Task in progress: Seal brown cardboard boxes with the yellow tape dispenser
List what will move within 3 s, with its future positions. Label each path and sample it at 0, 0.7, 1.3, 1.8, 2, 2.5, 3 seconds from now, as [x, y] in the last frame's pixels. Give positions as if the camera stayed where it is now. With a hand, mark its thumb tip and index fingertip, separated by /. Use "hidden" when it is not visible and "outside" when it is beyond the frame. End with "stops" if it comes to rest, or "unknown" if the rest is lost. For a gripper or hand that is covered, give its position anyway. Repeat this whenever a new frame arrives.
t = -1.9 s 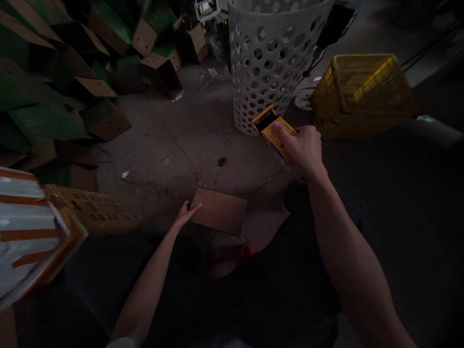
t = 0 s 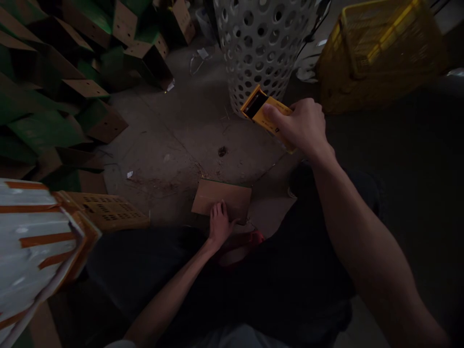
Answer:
yellow tape dispenser: [267, 114] [266, 114] [222, 162] [222, 178] stops
left hand: [238, 217]/[224, 200] [206, 203]/[200, 195] [208, 205]/[199, 194] [210, 205]/[201, 194] [215, 208]/[207, 196] [237, 219]/[233, 204] [246, 224]/[245, 206]
right hand: [267, 106]/[287, 123] [265, 106]/[286, 123] [223, 157]/[236, 168] [222, 174]/[236, 182] stops

